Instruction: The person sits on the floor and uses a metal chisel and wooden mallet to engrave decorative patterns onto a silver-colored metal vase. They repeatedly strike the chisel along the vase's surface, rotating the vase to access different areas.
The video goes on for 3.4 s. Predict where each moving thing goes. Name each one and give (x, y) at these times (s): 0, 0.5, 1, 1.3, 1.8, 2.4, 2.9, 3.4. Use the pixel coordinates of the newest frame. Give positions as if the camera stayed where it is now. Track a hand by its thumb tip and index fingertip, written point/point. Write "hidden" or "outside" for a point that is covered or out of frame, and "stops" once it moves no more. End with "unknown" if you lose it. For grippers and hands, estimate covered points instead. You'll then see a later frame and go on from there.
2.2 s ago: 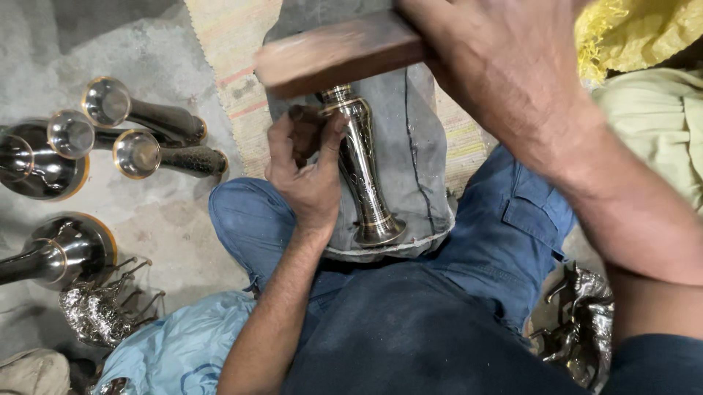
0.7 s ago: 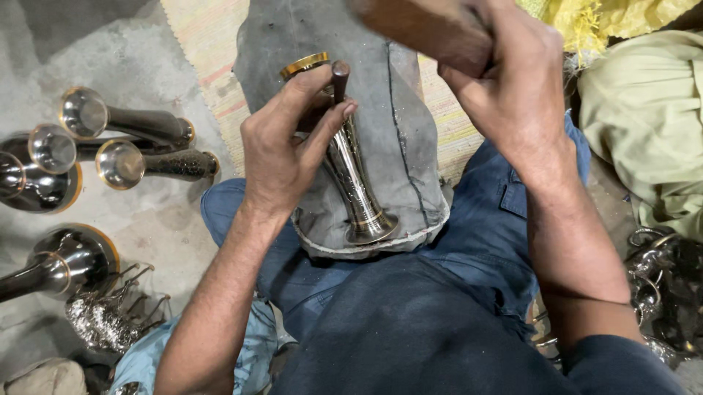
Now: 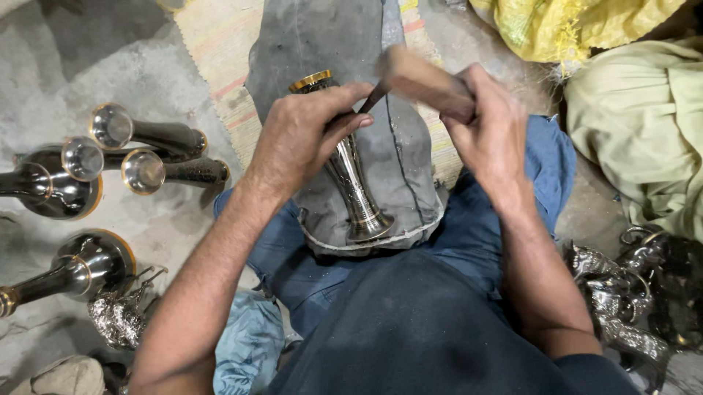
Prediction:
metal chisel: (371, 100) (389, 127) (297, 117) (302, 125) (307, 139) hidden hidden (314, 118)
wooden block mallet: (434, 88) (478, 114) (425, 120) (386, 75) (292, 105) (304, 125) (332, 91) (345, 67)
left hand: (369, 123)/(369, 88) (375, 141)/(391, 115) (318, 123)/(298, 100) (322, 132)/(301, 113) (323, 139)/(305, 141) (330, 141)/(312, 144) (329, 137)/(308, 138) (331, 130)/(313, 117)
right hand: (445, 113)/(457, 90) (446, 143)/(460, 129) (435, 146)/(445, 122) (406, 84)/(400, 53) (333, 43)/(328, 33) (348, 56)/(353, 50) (396, 69)/(391, 41) (425, 70)/(416, 44)

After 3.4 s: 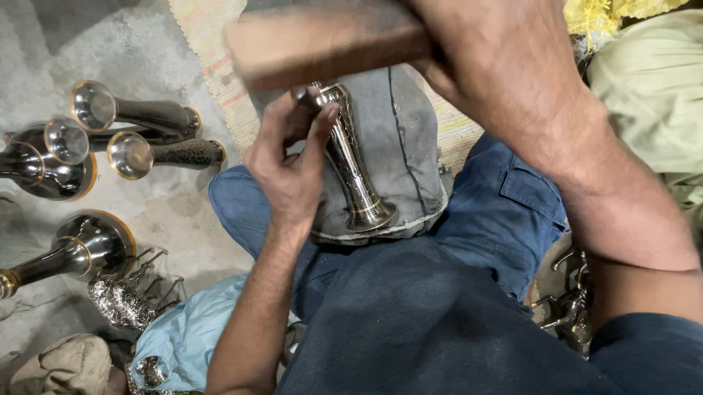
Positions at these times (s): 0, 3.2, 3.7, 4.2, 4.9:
metal chisel: (309, 99) hidden (348, 91) (382, 99) (305, 108)
wooden block mallet: (341, 42) hidden (427, 41) (461, 83) (396, 65)
left hand: (327, 112)/(307, 97) (335, 123)/(312, 109) (358, 118)/(341, 81) (381, 120)/(385, 85) (326, 123)/(308, 105)

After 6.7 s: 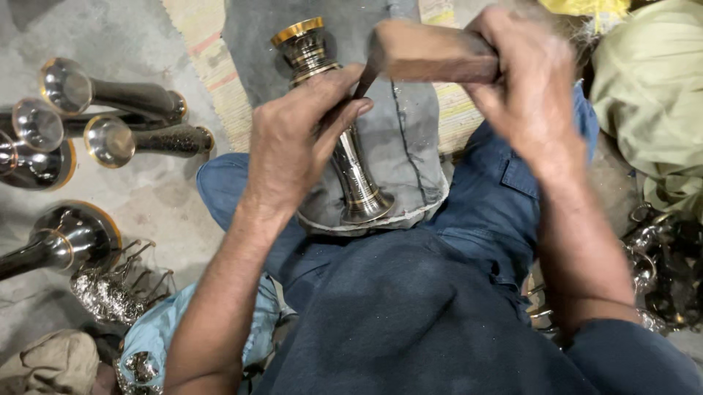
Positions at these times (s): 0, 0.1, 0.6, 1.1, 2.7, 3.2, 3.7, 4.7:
metal chisel: (365, 81) (368, 78) (394, 107) (377, 116) (301, 109) (302, 119) (313, 125) (355, 98)
wooden block mallet: (439, 55) (473, 42) (460, 105) (501, 110) hidden hidden (320, 78) (432, 62)
left hand: (367, 113)/(359, 73) (368, 112)/(361, 73) (384, 127)/(398, 93) (376, 137)/(396, 111) (325, 115)/(305, 121) (327, 122)/(305, 122) (328, 119)/(301, 119) (359, 123)/(351, 83)
right hand: (469, 69)/(478, 39) (461, 91)/(476, 65) (462, 102)/(483, 100) (460, 106)/(482, 99) unknown

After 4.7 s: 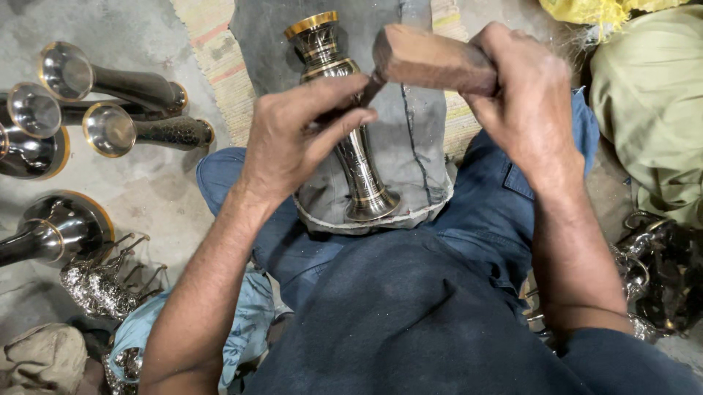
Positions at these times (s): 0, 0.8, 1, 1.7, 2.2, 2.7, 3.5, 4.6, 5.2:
engraved metal vase with gold rim: (347, 137) (347, 137) (347, 137) (347, 137) (347, 137) (342, 124) (356, 142) stops
metal chisel: (365, 93) (364, 101) (378, 96) (389, 118) (374, 134) (284, 115) (339, 84) (388, 92) (406, 129)
wooden block mallet: (442, 61) (436, 88) (458, 80) (460, 115) (439, 111) (352, 30) (397, 35) (449, 82) (457, 132)
left hand: (367, 119)/(361, 78) (368, 126)/(366, 84) (371, 126)/(373, 87) (379, 138)/(391, 104) (367, 145)/(383, 122) (306, 120)/(288, 94) (353, 107)/(337, 78) (388, 120)/(389, 81) (383, 146)/(404, 120)
right hand: (463, 79)/(489, 56) (473, 86)/(480, 67) (474, 86)/(496, 73) (475, 87)/(494, 88) (440, 94)/(464, 72) (330, 94)/outside (457, 60)/(466, 15) (465, 86)/(485, 82) (458, 121)/(475, 119)

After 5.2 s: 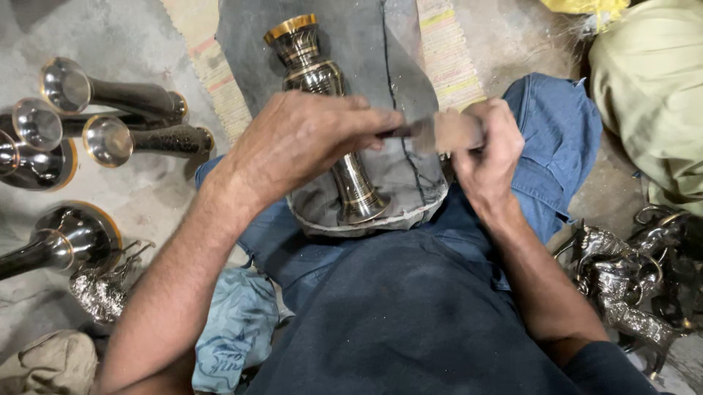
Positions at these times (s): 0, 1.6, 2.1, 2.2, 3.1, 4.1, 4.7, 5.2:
metal chisel: (395, 131) (306, 111) (320, 99) (323, 97) (377, 144) (373, 128) (322, 113) (292, 126)
wooden block mallet: (453, 132) (321, 39) (364, 71) (390, 39) (443, 142) (481, 111) (358, 55) hidden
left hand: (374, 149)/(394, 121) (328, 126)/(305, 112) (331, 122)/(306, 103) (337, 126)/(320, 95) (355, 153)/(377, 130) (359, 147)/(372, 119) (333, 127)/(317, 110) (312, 129)/(298, 123)
right hand: (453, 120)/(471, 118) (415, 42)/(415, 12) (443, 54)/(440, 31) (453, 54)/(455, 33) (447, 102)/(468, 109) (461, 58)/(492, 66) (441, 50)/(449, 26) unknown

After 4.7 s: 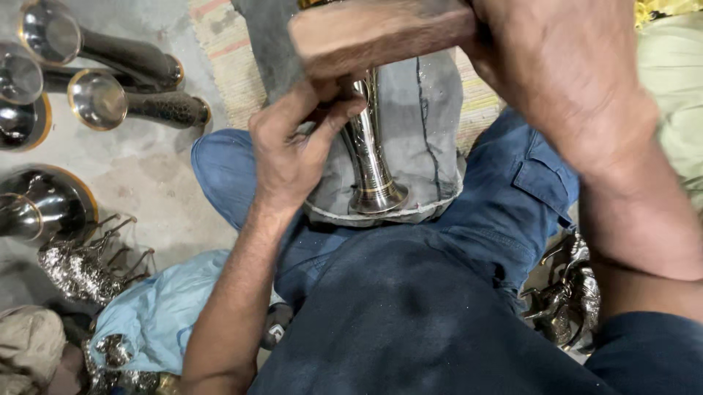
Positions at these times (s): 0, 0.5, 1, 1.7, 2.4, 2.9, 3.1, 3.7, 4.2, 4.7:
metal chisel: (343, 92) (309, 103) (267, 117) (286, 56) (369, 12) (340, 8) (303, 36) (311, 42) (343, 26) (376, 10)
wooden block mallet: (390, 33) hidden hidden outside outside outside outside outside outside outside
left hand: (352, 109)/(338, 89) (330, 109)/(315, 101) (291, 113)/(269, 105) (306, 66)/(272, 40) (371, 44)/(360, 2) (359, 41)/outside (329, 46)/(296, 25) (331, 50)/(303, 33) (347, 46)/(326, 19) (376, 57)/(364, 13)

